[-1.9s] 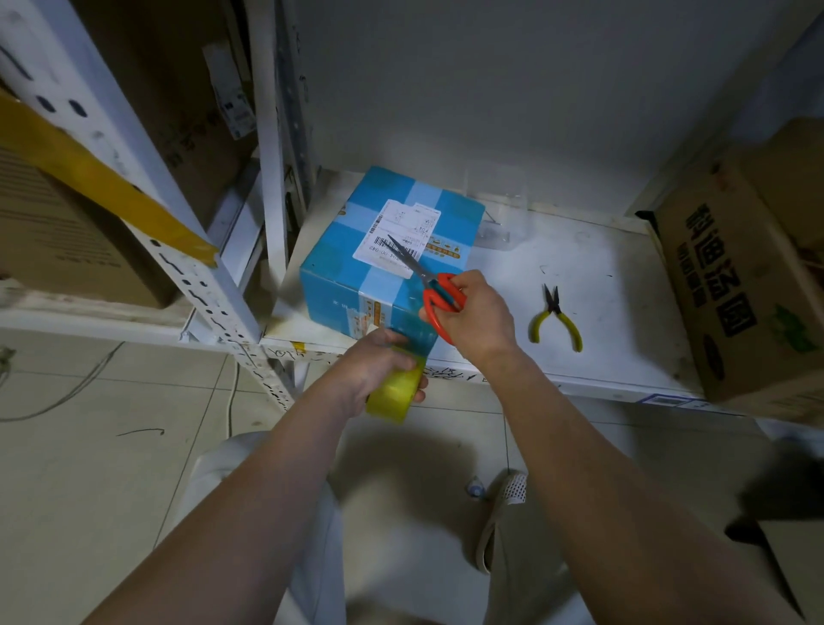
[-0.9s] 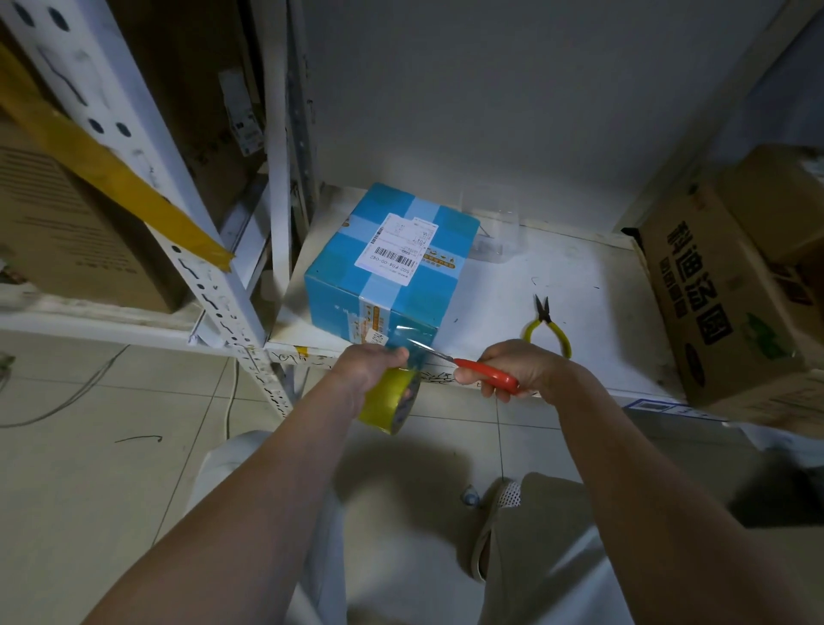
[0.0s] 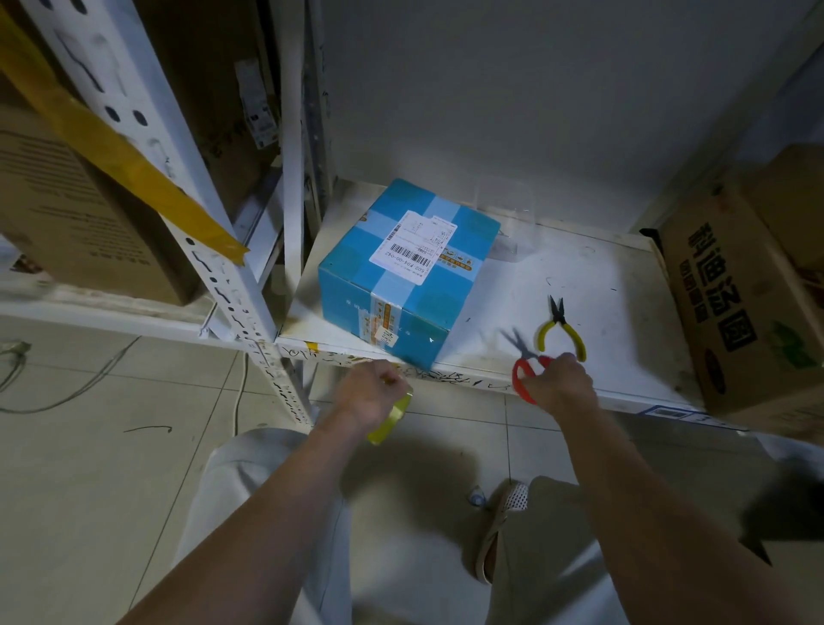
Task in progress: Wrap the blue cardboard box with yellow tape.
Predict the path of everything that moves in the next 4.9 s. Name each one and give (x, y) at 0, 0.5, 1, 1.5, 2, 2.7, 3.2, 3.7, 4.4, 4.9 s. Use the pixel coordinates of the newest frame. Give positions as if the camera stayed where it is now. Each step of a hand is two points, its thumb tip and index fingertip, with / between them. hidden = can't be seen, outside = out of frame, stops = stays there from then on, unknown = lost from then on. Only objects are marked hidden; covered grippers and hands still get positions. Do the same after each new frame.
blue cardboard box: (408, 272) (408, 272) (405, 268) (401, 264) (401, 264) (401, 264) (401, 264) (402, 263) (414, 238) (368, 252)
yellow tape roll: (389, 417) (402, 380) (397, 379) (408, 409) (461, 420) (460, 409) stops
red-handled scissors: (528, 361) (519, 324) stops
left hand: (405, 380)/(402, 382) (402, 370)/(406, 375) (398, 366)/(400, 373) (422, 373)/(423, 379) (477, 395)/(462, 378) (468, 389)/(457, 385) (440, 371)/(429, 374) (341, 293)/(335, 266) (350, 214)/(345, 181) (425, 159)/(419, 128)
right hand: (513, 373)/(545, 373) (474, 301)/(493, 282) (402, 318)/(428, 286) (449, 350)/(452, 330) (466, 372)/(465, 371) (466, 355)/(472, 359) (468, 343)/(488, 326) (428, 322)/(459, 272) (490, 249)/(505, 235) (408, 295)/(445, 240)

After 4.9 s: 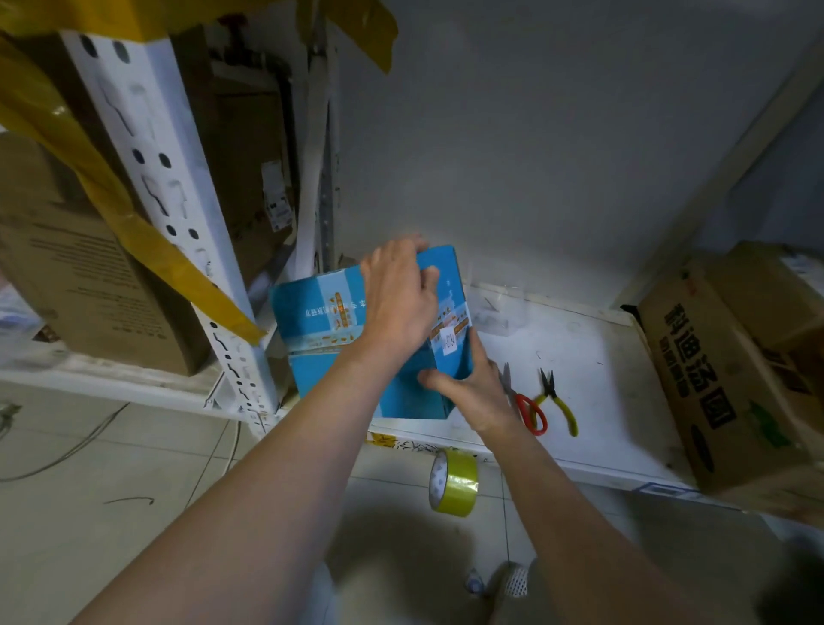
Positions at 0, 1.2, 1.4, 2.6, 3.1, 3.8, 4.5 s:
blue cardboard box: (373, 335) (394, 332) stops
yellow tape roll: (453, 482) (453, 482) (455, 481) (461, 473) (476, 449) (477, 440) (461, 419)
left hand: (426, 261)/(422, 235) (357, 379)/(353, 388) (421, 435)/(424, 449) (473, 428)/(454, 435) (473, 415)/(470, 415) (482, 396)/(468, 395) (479, 371)/(467, 371)
right hand: (409, 376)/(442, 324) (491, 405)/(490, 423) (479, 440)/(473, 462) (470, 430)/(480, 437) (479, 410)/(481, 414) (472, 382)/(475, 379) (462, 332)/(468, 330)

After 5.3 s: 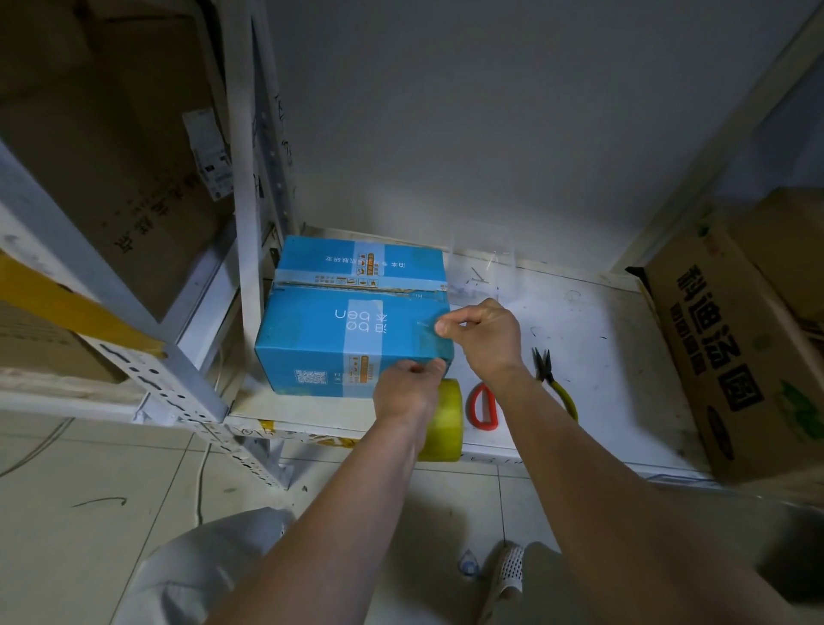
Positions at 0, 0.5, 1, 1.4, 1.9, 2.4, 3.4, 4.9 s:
blue cardboard box: (355, 317) (380, 305) (379, 312) (374, 313) (375, 312) (376, 313) (376, 325) (376, 325)
yellow tape roll: (442, 421) (408, 438) (396, 444) (399, 453) (392, 448) (393, 449) (394, 450) (359, 477)
red-handled scissors: (488, 398) (488, 398) (488, 398) (488, 398) (488, 398) (488, 398) (512, 467) (491, 514)
left hand: (440, 352)/(438, 362) (434, 373)/(428, 377) (439, 392)/(431, 393) (440, 416)/(435, 410) (436, 413)/(434, 411) (424, 415)/(428, 405) (415, 394)/(412, 393) (380, 421)/(374, 419)
right hand: (435, 320)/(441, 318) (456, 333)/(454, 325) (453, 331)/(454, 332) (435, 352)/(457, 323) (401, 377)/(451, 327) (399, 377)/(453, 322) (470, 434)/(485, 438) (471, 483)/(487, 478)

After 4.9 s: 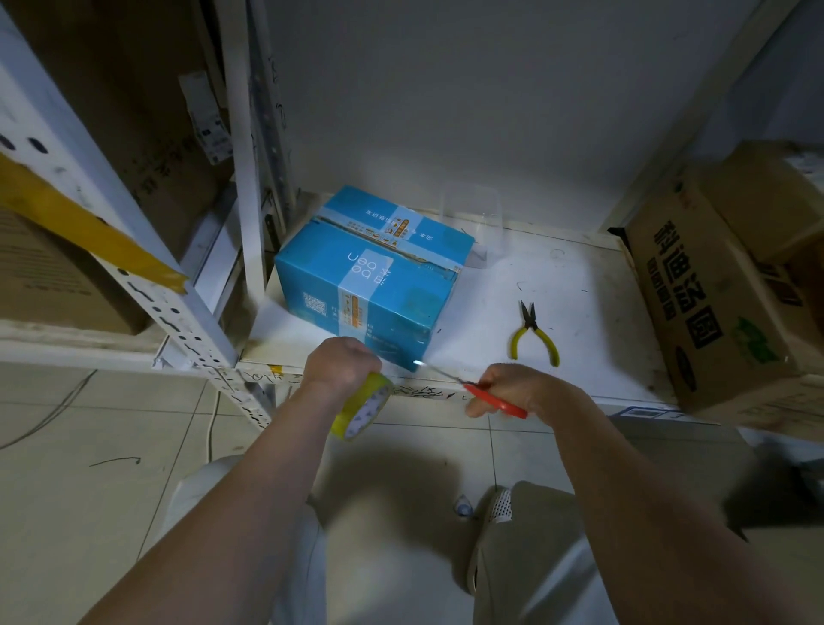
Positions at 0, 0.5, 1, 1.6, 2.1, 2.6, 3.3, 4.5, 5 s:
blue cardboard box: (373, 274) (373, 274) (373, 274) (367, 270) (392, 280) (390, 288) stops
yellow tape roll: (362, 406) (370, 369) (382, 370) (397, 370) (360, 381) (396, 441) (368, 445) (349, 410) (346, 402)
red-handled scissors: (474, 388) (474, 363) stops
left hand: (379, 357)/(374, 357) (366, 344)/(369, 342) (374, 351)/(377, 356) (396, 347)/(397, 350) (364, 353)/(360, 355) (397, 408)/(400, 414) (382, 388)/(382, 394) (370, 365)/(360, 381) (371, 346)/(358, 344)
right hand: (462, 409)/(476, 408) (473, 310)/(492, 303) (396, 331)/(433, 286) (417, 322)/(437, 275) (462, 311)/(470, 273) (427, 309)/(447, 285) (379, 401)/(384, 395) (399, 317)/(410, 329) (402, 311)/(413, 319)

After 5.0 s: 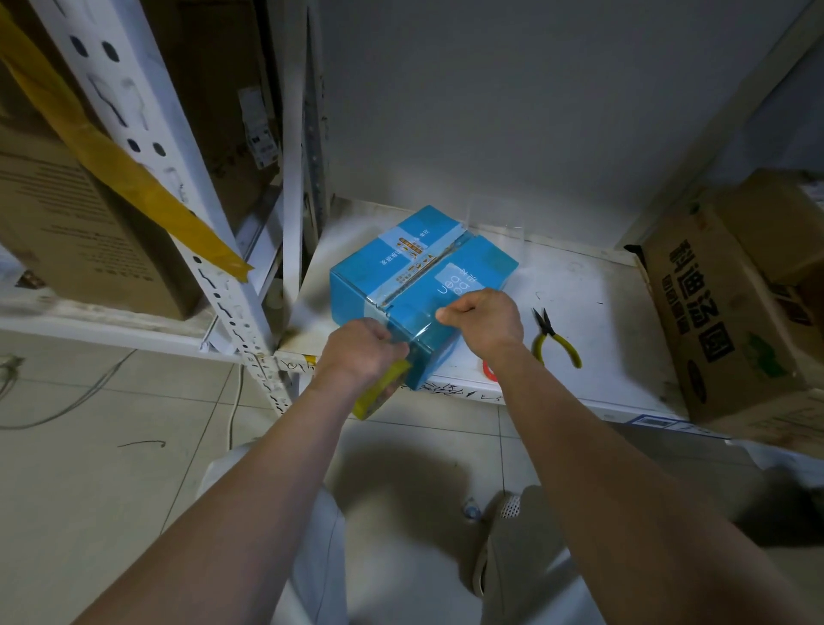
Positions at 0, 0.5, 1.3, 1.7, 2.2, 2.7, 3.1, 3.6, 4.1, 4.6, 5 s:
blue cardboard box: (420, 290) (420, 290) (422, 288) (421, 290) (420, 288) (403, 284) stops
yellow tape roll: (381, 389) (379, 390) (382, 390) (378, 388) (377, 398) (393, 408) stops
red-handled scissors: (496, 366) (496, 366) (496, 366) (496, 366) (496, 366) (496, 366) (496, 366) (509, 343) (493, 349) (498, 410) (460, 384)
left hand: (406, 340)/(394, 337) (406, 341)/(402, 341) (412, 344)/(399, 336) (399, 366)/(397, 366) (410, 376)/(395, 377) (415, 384)/(406, 383) (423, 370)/(408, 364) (415, 375)/(405, 359) (410, 363)/(407, 359) stops
right hand: (435, 310)/(443, 317) (434, 309)/(441, 316) (417, 306)/(446, 296) (415, 321)/(449, 298) (393, 342)/(451, 297) (393, 347)/(445, 290) (397, 353)/(444, 289) (502, 356)/(519, 346) (487, 361)/(500, 370) (491, 413)/(491, 421) (449, 384)/(457, 398)

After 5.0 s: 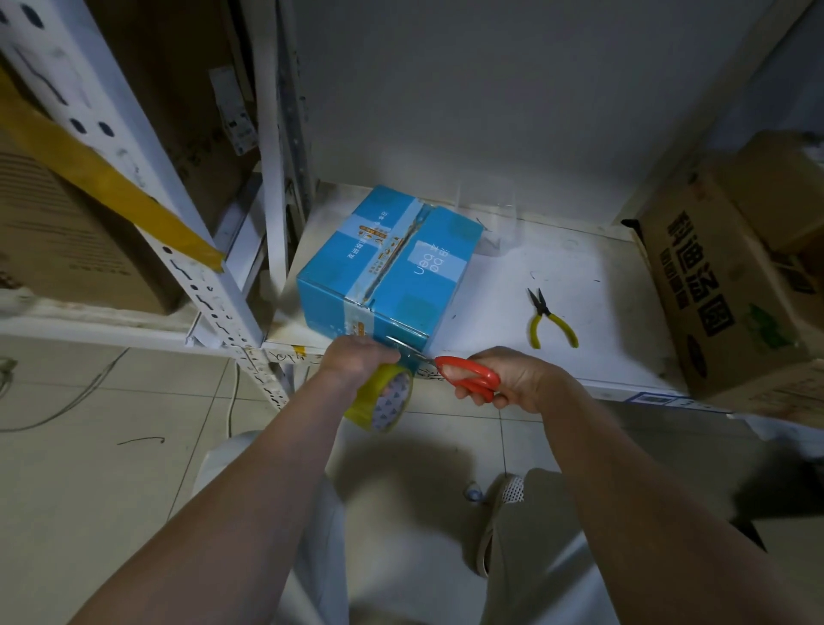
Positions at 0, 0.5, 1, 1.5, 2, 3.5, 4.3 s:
yellow tape roll: (380, 397) (365, 403) (366, 396) (367, 372) hidden (384, 428) (340, 389)
red-handled scissors: (449, 369) (440, 377) (508, 349) (497, 337) stops
left hand: (405, 351)/(394, 350) (394, 363)/(386, 360) (364, 372)/(364, 372) (362, 358)/(364, 364) (368, 366)/(369, 366) (394, 378)/(393, 384) (361, 360)/(356, 371)
right hand: (440, 369)/(448, 383) (434, 387)/(439, 390) (492, 357)/(521, 362) (381, 340)/(433, 297) (390, 341)/(434, 291) (391, 397)/(388, 379) (374, 319)/(384, 329)

